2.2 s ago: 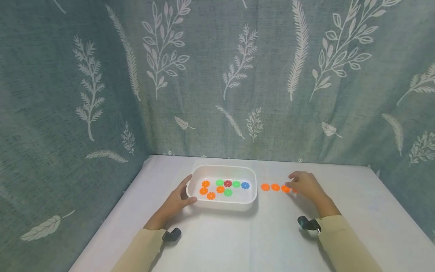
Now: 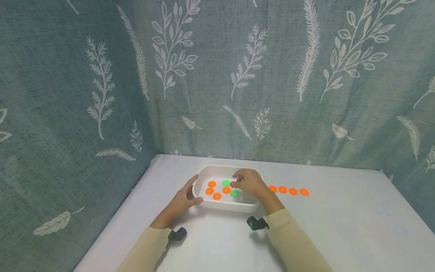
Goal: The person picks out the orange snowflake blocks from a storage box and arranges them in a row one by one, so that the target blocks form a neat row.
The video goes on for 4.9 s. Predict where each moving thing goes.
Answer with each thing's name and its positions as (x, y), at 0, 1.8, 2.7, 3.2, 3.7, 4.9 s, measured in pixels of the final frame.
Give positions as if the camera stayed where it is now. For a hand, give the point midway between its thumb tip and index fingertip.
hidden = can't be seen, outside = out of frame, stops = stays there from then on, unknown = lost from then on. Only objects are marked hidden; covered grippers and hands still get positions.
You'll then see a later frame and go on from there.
orange snowflake block: (226, 190) hidden (227, 192) (227, 190) (234, 182) (264, 180)

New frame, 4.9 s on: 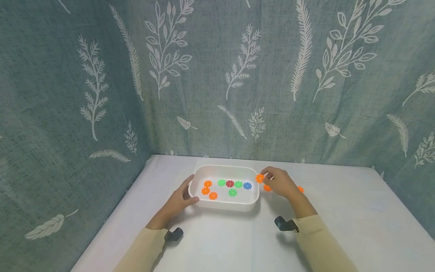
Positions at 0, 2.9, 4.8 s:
orange snowflake block: (260, 178) hidden (310, 191)

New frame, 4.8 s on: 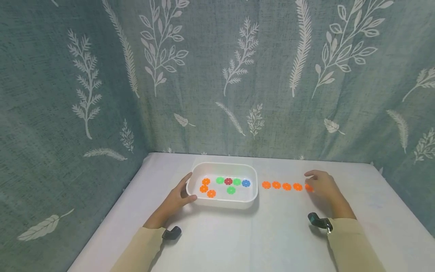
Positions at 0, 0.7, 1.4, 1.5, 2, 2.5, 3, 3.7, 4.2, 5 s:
orange snowflake block: (211, 193) (211, 193) (211, 193) (211, 193) (211, 193) (211, 193) (210, 194) (211, 193) (212, 193) (219, 186)
right hand: (295, 178) (248, 165) (218, 173) (214, 175) (205, 179) (202, 189) (202, 193) (204, 194) (204, 191) (213, 184)

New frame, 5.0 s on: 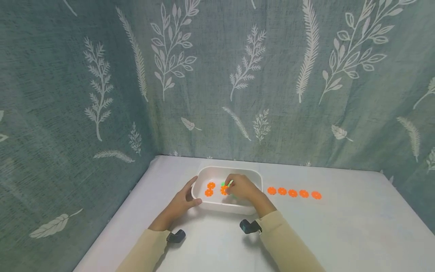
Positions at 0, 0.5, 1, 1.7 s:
orange snowflake block: (224, 190) (234, 187) (244, 183) (262, 183)
right hand: (218, 188) (227, 186) (236, 182) (255, 182)

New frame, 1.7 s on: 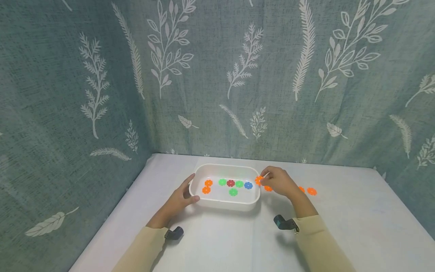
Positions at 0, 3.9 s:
orange snowflake block: (259, 181) (324, 189)
right hand: (252, 179) (318, 188)

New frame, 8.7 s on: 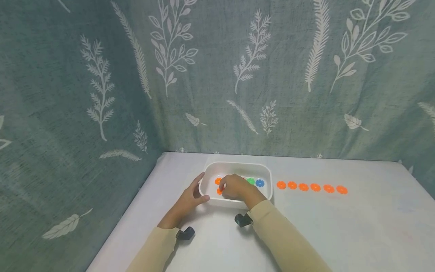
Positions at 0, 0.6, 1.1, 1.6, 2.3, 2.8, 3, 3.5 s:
orange snowflake block: (220, 191) (223, 192) (223, 188) (227, 185) (243, 179) (257, 176) (262, 175) (277, 174)
right hand: (214, 192) (216, 191) (215, 186) (219, 183) (235, 178) (247, 175) (253, 174) (268, 174)

